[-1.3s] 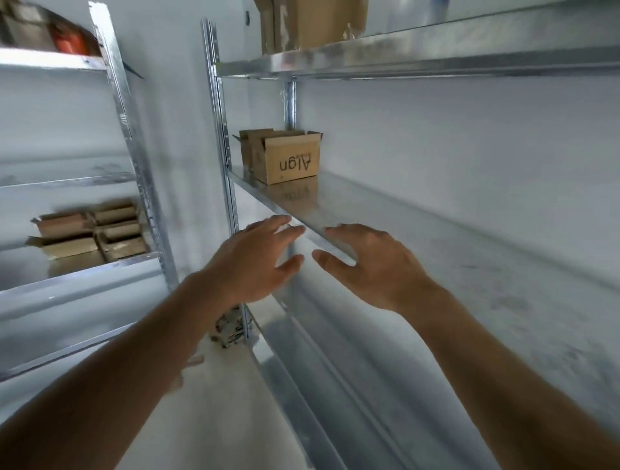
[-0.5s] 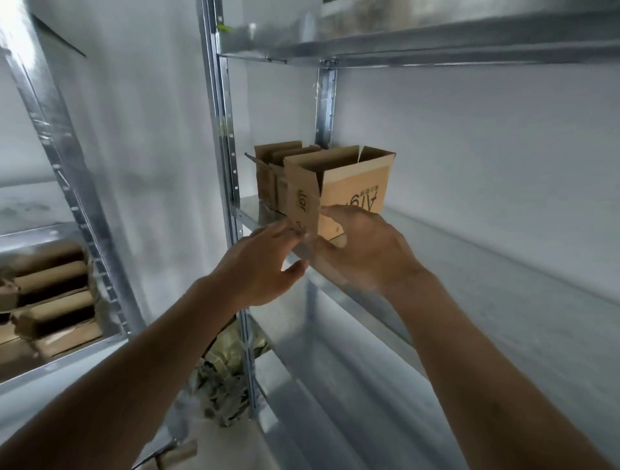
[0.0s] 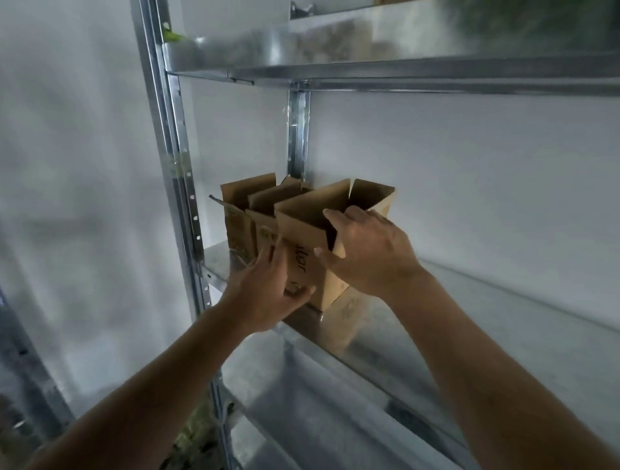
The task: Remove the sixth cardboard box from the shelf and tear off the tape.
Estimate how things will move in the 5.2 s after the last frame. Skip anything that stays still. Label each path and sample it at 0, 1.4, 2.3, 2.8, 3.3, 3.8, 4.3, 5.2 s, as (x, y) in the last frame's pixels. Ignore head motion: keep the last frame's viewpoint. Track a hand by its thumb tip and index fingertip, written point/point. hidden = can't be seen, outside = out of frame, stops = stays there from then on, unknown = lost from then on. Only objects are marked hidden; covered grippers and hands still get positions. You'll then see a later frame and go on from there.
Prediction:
small brown cardboard box with white label: (327, 240) outside outside outside outside outside outside outside
left hand: (318, 288)/(297, 235) outside unknown
right hand: (314, 242)/(326, 216) outside unknown

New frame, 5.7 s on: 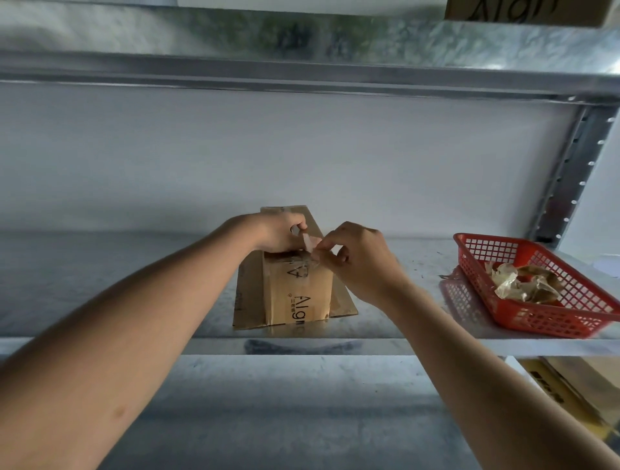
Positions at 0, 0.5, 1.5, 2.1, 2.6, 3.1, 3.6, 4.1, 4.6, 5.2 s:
small brown cardboard box with white label: (294, 269) (295, 270) (294, 271) (285, 271) (287, 269) (280, 274) (281, 272) (287, 270) stops
short strip of clear tape: (312, 243) (308, 250) (298, 239) (276, 211) (298, 226) (283, 248) (285, 244) (305, 194) (308, 247) (301, 252)
left hand: (318, 244)/(304, 231) (321, 243)/(304, 232) (295, 232)/(303, 225) (274, 245)/(288, 241) (289, 231)/(303, 227) (288, 242)/(305, 231) (289, 232)/(304, 221) stops
right hand: (316, 253)/(317, 253) (318, 257)/(309, 259) (302, 228)/(305, 226) (281, 211)/(274, 210) (299, 223)/(295, 220) (257, 277)/(252, 246) (277, 245)/(269, 243) (304, 195)/(300, 195) (298, 250)/(305, 244) (306, 257)/(296, 251)

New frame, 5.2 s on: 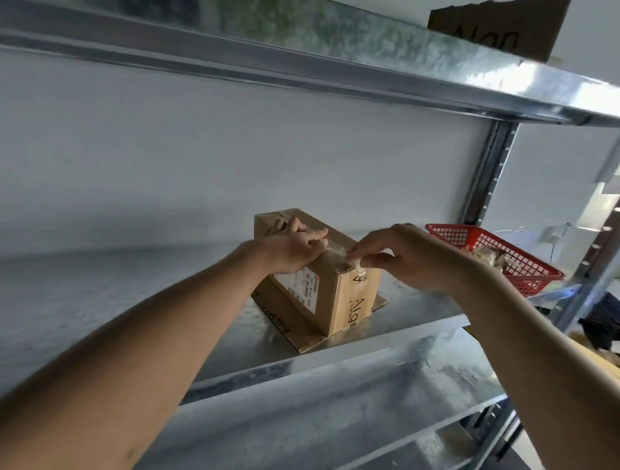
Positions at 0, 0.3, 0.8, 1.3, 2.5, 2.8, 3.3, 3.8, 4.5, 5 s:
small brown cardboard box with white label: (316, 277) (316, 276) (315, 277) (317, 275) (412, 268) (415, 267) (424, 269) (359, 274) (336, 273) (337, 274)
short strip of clear tape: (343, 257) (346, 250) (349, 260) (351, 249) (481, 253) (472, 254) hidden hidden hidden hidden
left hand: (321, 237)/(325, 227) (322, 237)/(325, 227) (323, 237)/(326, 226) (321, 235)/(325, 227) (418, 232)/(409, 227) (420, 232)/(413, 227) (415, 225)/(400, 220) (363, 230)/(346, 229) (351, 229)/(329, 237) (350, 232)/(356, 225)
right hand: (359, 262)/(344, 257) (347, 258)/(354, 237) (359, 268)/(347, 255) (364, 257)/(366, 249) (484, 244)/(474, 244) (478, 238)/(466, 230) (454, 262)/(438, 249) (410, 238)/(394, 226) (380, 279)/(363, 246) (390, 270)/(388, 262)

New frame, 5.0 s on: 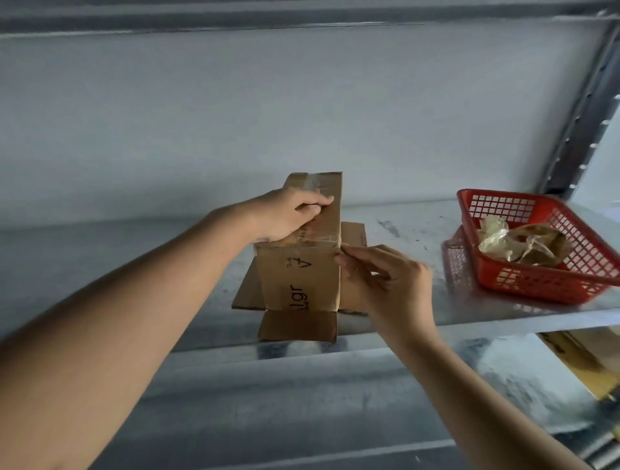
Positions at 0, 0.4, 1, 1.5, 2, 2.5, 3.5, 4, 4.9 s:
small brown cardboard box with white label: (302, 257) (303, 257) (305, 259) (307, 257) (310, 258) (309, 256) (308, 258) (309, 257) (288, 262)
long strip of clear tape: (315, 244) (315, 244) (315, 244) (315, 244) (315, 244) (330, 243) (320, 238) (319, 244) (312, 240)
left hand: (318, 207)/(333, 198) (317, 206)/(333, 196) (317, 206)/(331, 196) (317, 205)/(332, 196) (316, 204)/(332, 197) (318, 204)/(333, 196) (317, 206)/(331, 200) (321, 210)/(328, 199) (312, 222)/(316, 205)
right hand: (343, 259)/(345, 248) (347, 251)/(346, 247) (355, 258)/(349, 254) (351, 261)/(348, 264) (366, 225)/(362, 223) (358, 246)/(349, 237) (338, 239)/(321, 231) (337, 246)/(336, 240) (334, 207)/(321, 214)

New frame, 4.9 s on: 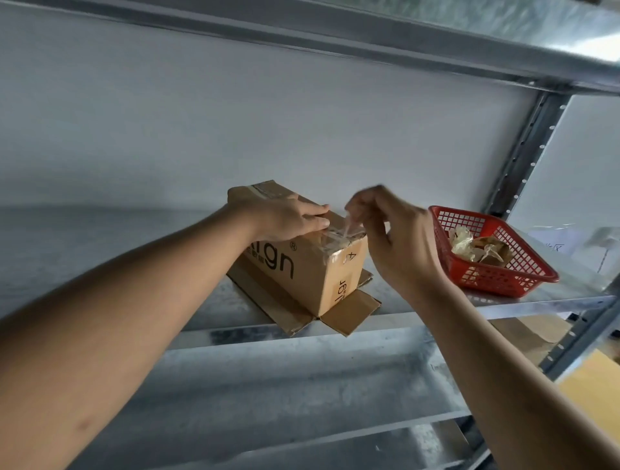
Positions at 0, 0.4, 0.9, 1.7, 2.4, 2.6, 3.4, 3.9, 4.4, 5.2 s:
small brown cardboard box with white label: (300, 254) (298, 255) (295, 255) (289, 257) (288, 256) (285, 257) (292, 255) (294, 257) (296, 255) (349, 258)
long strip of clear tape: (343, 231) (331, 238) (325, 243) (317, 241) hidden hidden (335, 234) (369, 223) (407, 230) (439, 238)
left hand: (328, 219)/(325, 206) (319, 222)/(322, 207) (325, 217)/(326, 203) (316, 219)/(328, 209) (317, 235)/(327, 206) (328, 232)/(323, 204) (325, 219)/(326, 203) (327, 219)/(329, 205) (325, 219)/(329, 205) (377, 221)/(382, 211)
right hand: (363, 206)/(352, 210) (327, 246)/(317, 220) (336, 252)/(328, 256) (323, 234)/(317, 238) (311, 255)/(305, 244) (301, 240)/(290, 238) (359, 224)/(355, 228) (385, 212)/(376, 214) (409, 194)/(399, 176) (452, 192)/(443, 187)

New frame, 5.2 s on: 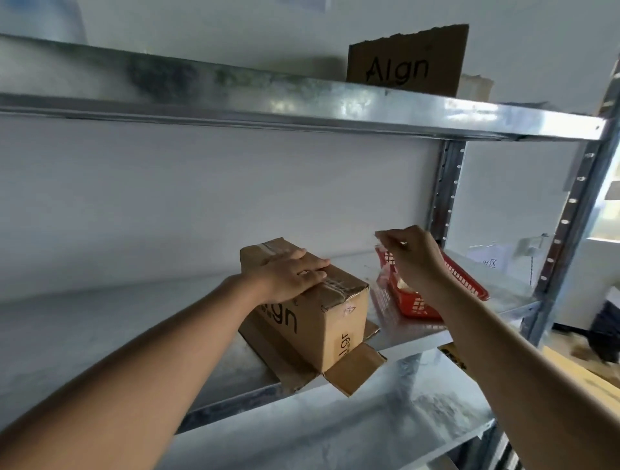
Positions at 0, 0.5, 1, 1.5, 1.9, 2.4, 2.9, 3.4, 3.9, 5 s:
small brown cardboard box with white label: (305, 310) (352, 300) (357, 300) (358, 299) (358, 300) (359, 301) (341, 307) (309, 315) (309, 317) (316, 317)
long strip of clear tape: (384, 276) (405, 278) (393, 302) (401, 295) (404, 285) (422, 317) stops
left hand: (325, 271)/(330, 260) (365, 264)/(370, 256) (365, 267)/(373, 257) (364, 268)/(371, 257) (363, 267)/(371, 255) (365, 265)/(372, 257) (348, 265)/(353, 256) (338, 269)/(316, 257) (352, 273)/(335, 276) (354, 266)/(350, 276)
right hand: (384, 235)/(377, 231) (416, 276)/(412, 255) (419, 283)/(400, 280) (417, 268)/(403, 261) (419, 259)/(410, 236) (404, 273)/(392, 254) (382, 285)/(368, 276) (360, 269)/(356, 271) (369, 267)/(361, 267) (376, 290)/(366, 293)

